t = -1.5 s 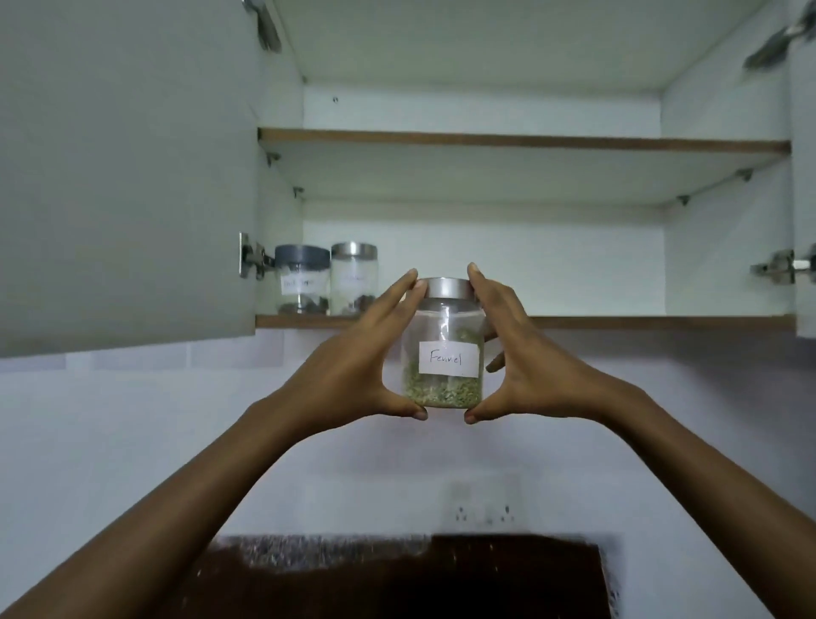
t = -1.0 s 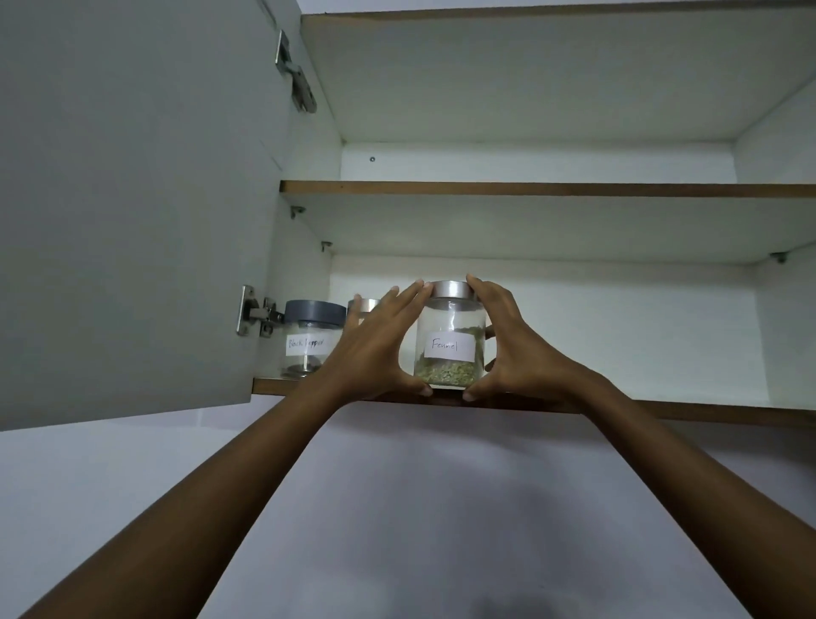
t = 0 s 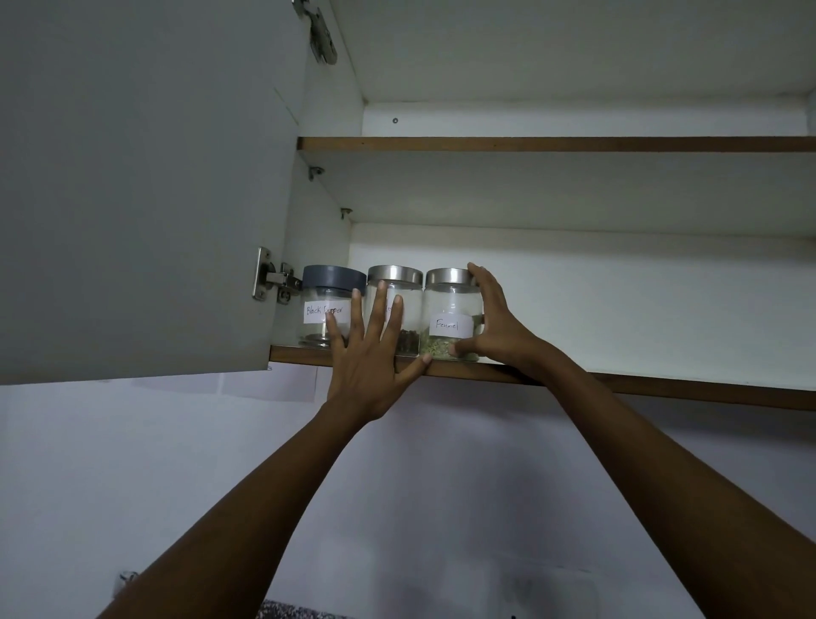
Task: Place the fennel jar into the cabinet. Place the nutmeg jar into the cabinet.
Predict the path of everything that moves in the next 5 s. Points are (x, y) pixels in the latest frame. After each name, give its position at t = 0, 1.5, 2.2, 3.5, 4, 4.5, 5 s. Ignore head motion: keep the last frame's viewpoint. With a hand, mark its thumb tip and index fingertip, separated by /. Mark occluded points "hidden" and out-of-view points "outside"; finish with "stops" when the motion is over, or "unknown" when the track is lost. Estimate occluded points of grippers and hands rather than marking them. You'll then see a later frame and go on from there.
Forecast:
left hand: (428, 352)/(396, 292) outside unknown

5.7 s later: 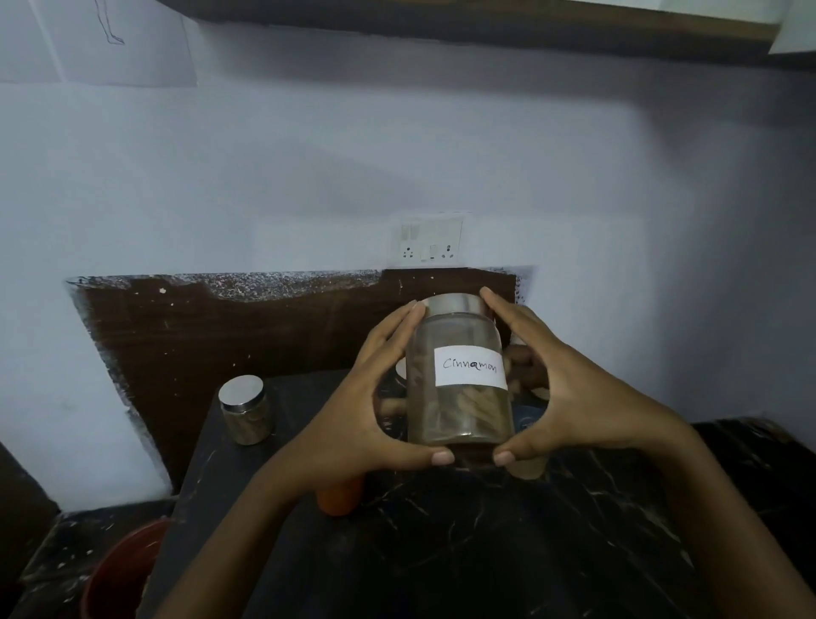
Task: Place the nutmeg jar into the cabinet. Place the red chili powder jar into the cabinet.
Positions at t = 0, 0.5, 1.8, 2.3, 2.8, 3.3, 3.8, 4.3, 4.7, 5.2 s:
silver-lidded jar labelled Cinnamon: (458, 373) (511, 221) outside outside outside stops
silver-lidded jar of red chili powder: (338, 489) (338, 489) (338, 489) (338, 489) (338, 489) (338, 489) (340, 471) (339, 448) (363, 430) (393, 442)
left hand: (453, 454)/(428, 304) (499, 295)/(486, 150) outside outside (371, 121)/(356, 78) (333, 396)/(332, 364) (356, 494)/(307, 442) (345, 502)/(317, 408) (371, 495)/(342, 361) (389, 552)/(337, 366)
right hand: (491, 463)/(481, 286) (539, 295)/(539, 137) outside outside (402, 126)/(411, 78) (362, 400)/(362, 365) (332, 490)/(351, 427) (334, 446)/(361, 395) (361, 387)/(369, 350) (440, 549)/(417, 356)

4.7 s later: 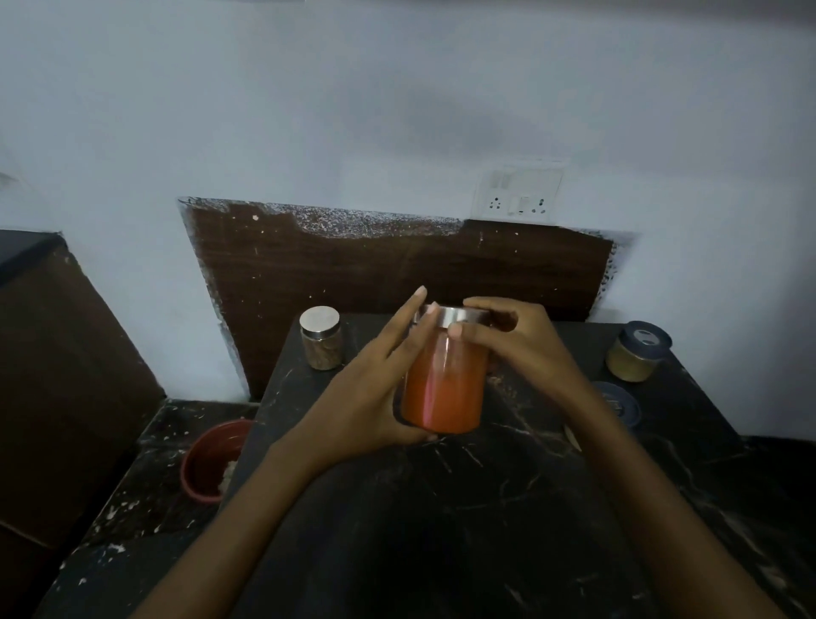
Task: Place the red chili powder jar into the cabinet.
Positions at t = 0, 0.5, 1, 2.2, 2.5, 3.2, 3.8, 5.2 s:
silver-lidded jar of red chili powder: (447, 371) (489, 391) (486, 407) (508, 408) (532, 405) (692, 83) outside outside
left hand: (448, 435)/(438, 298) (471, 492)/(438, 300) (489, 506)/(456, 306) (498, 511)/(465, 302) (507, 506)/(476, 304) (628, 208)/outside outside outside
right hand: (451, 328)/(458, 294) (525, 501)/(524, 303) (522, 515)/(527, 299) (531, 507)/(529, 299) (566, 508)/(558, 301) (667, 214)/outside outside outside

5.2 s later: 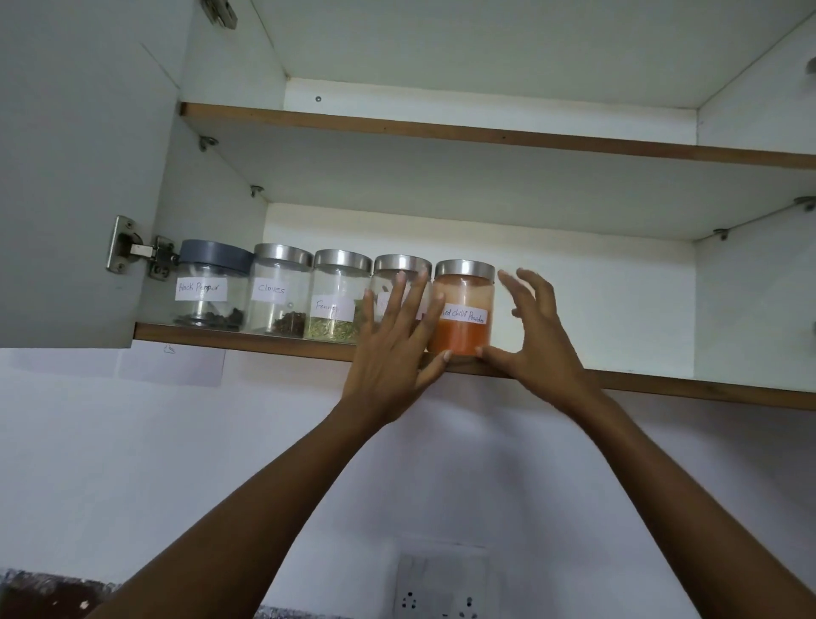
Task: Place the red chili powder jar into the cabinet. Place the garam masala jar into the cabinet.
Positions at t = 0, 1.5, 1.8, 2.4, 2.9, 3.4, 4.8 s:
left hand: (453, 346)/(436, 287) outside outside outside outside unknown
right hand: (474, 348)/(496, 276) outside outside outside unknown

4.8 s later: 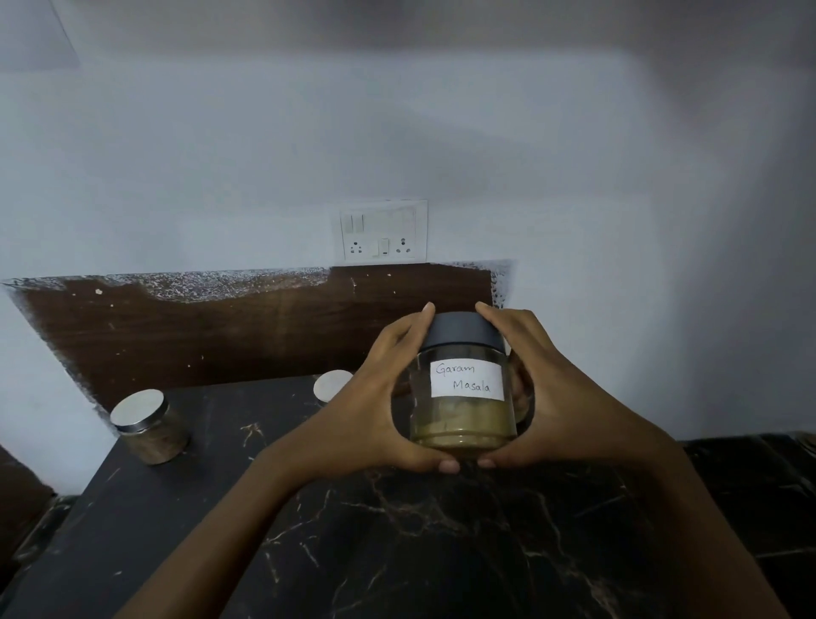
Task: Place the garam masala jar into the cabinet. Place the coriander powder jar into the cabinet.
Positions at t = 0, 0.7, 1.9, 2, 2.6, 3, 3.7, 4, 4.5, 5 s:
grey-lidded jar of garam masala: (463, 383) (431, 237) outside outside outside outside stops
grey-lidded jar of coriander powder: (509, 392) (509, 392) (509, 392) (509, 392) (509, 392) (509, 392) (509, 392) (509, 392) (510, 384) (508, 362)
left hand: (456, 464)/(434, 302) (420, 317)/(402, 140) outside outside outside outside (501, 295)/(506, 262) (501, 380)/(506, 342) (494, 419)/(502, 374) (488, 411)/(500, 328)
right hand: (472, 469)/(470, 307) (453, 321)/(457, 137) outside outside outside outside (502, 306)/(507, 272) (505, 378)/(513, 353) (501, 398)/(515, 369) (509, 348)/(515, 333)

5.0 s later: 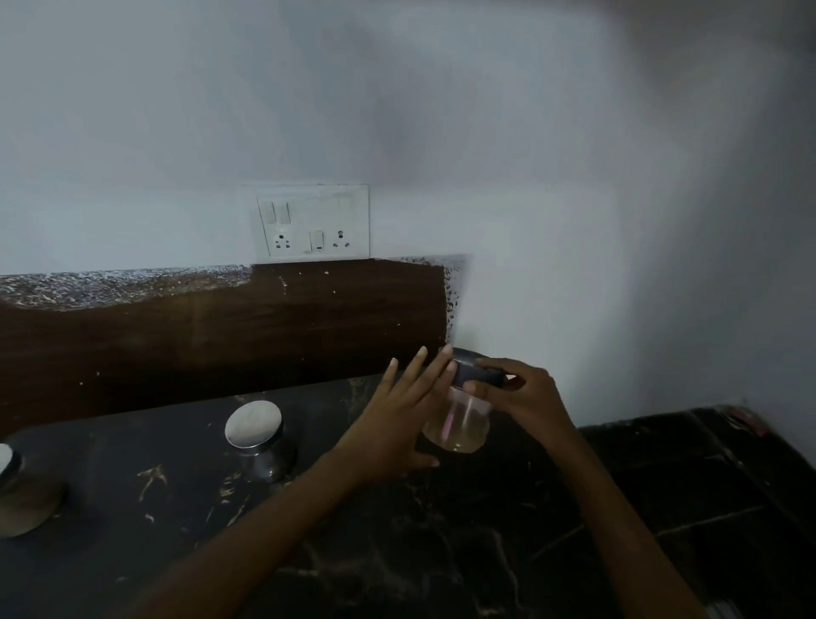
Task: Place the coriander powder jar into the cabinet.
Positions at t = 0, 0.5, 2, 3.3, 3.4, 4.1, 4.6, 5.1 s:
grey-lidded jar of coriander powder: (462, 402) (450, 515) (421, 595) (423, 298) hidden outside outside outside
left hand: (438, 460)/(452, 364) (443, 581)/(434, 385) outside/(393, 402) (379, 415)/(366, 66) (393, 272)/outside unknown
right hand: (463, 386)/(470, 365) (478, 431)/(455, 379) outside/(427, 406) (463, 454)/(527, 49) (481, 316)/outside unknown

